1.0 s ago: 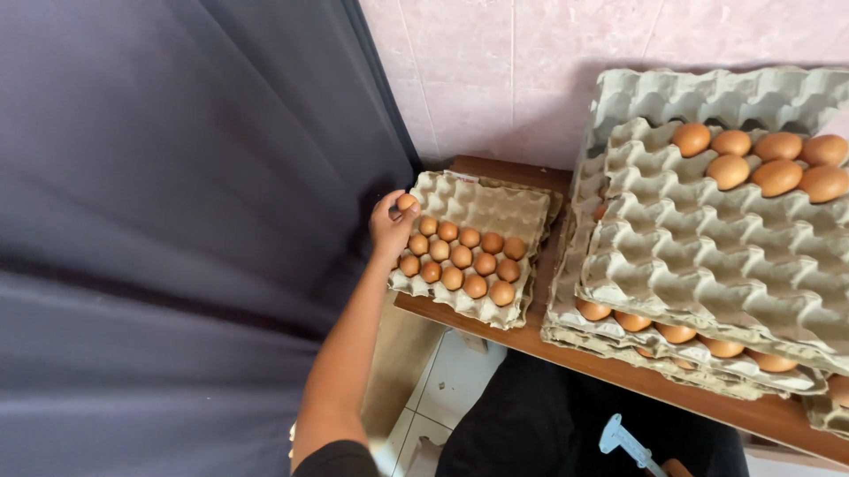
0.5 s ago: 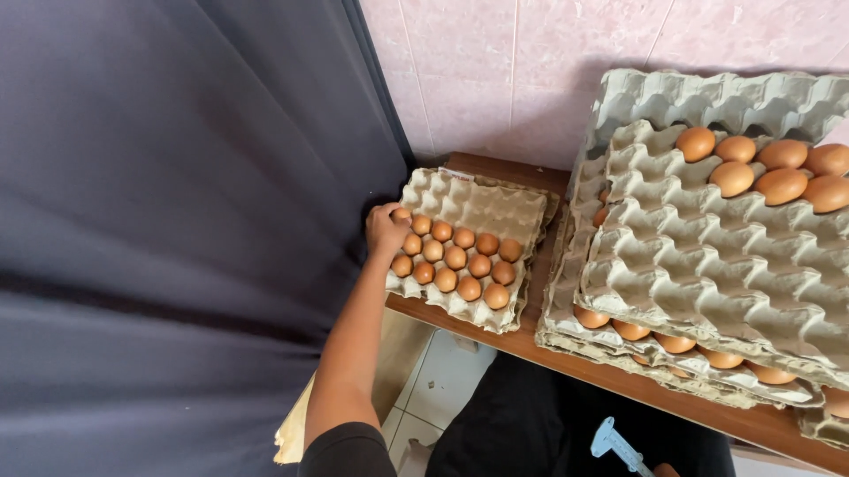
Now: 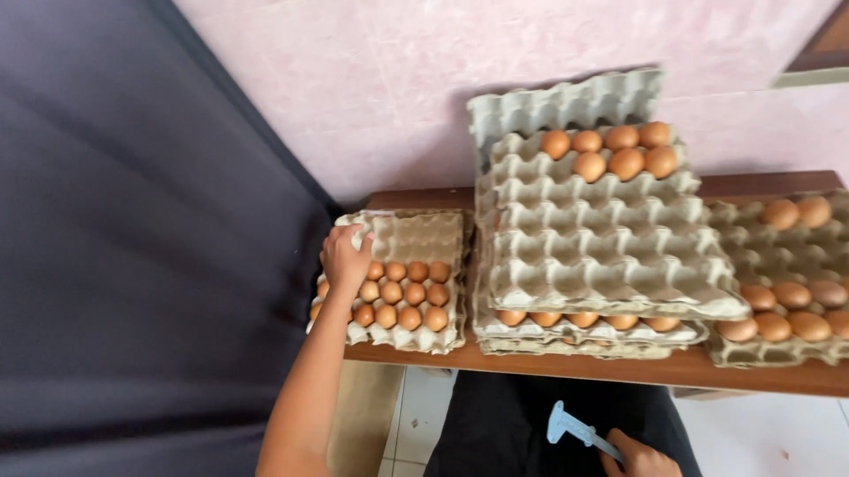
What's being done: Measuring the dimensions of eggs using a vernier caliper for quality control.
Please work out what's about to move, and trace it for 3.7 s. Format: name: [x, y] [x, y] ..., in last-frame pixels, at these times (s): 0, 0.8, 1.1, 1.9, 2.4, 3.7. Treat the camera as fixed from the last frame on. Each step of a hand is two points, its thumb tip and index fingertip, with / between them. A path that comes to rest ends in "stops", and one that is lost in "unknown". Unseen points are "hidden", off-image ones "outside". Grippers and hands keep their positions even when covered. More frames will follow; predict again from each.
light brown egg: [589, 166] [571, 168] [573, 167] [473, 321] [514, 348] [559, 357]
light blue vernier caliper: [581, 432] [570, 428] [575, 428] [595, 424] [629, 414] [628, 407]
left hand: [370, 236]/[362, 226] [576, 181]/[579, 157] [568, 176]/[577, 150] [453, 317]/[478, 288] [495, 359]/[510, 308] [547, 380]/[558, 312]
right hand: [603, 454]/[614, 455] [592, 450]/[602, 447] [597, 451]/[608, 449] [604, 447]/[618, 425] [643, 464]/[647, 396] [647, 468]/[649, 409]

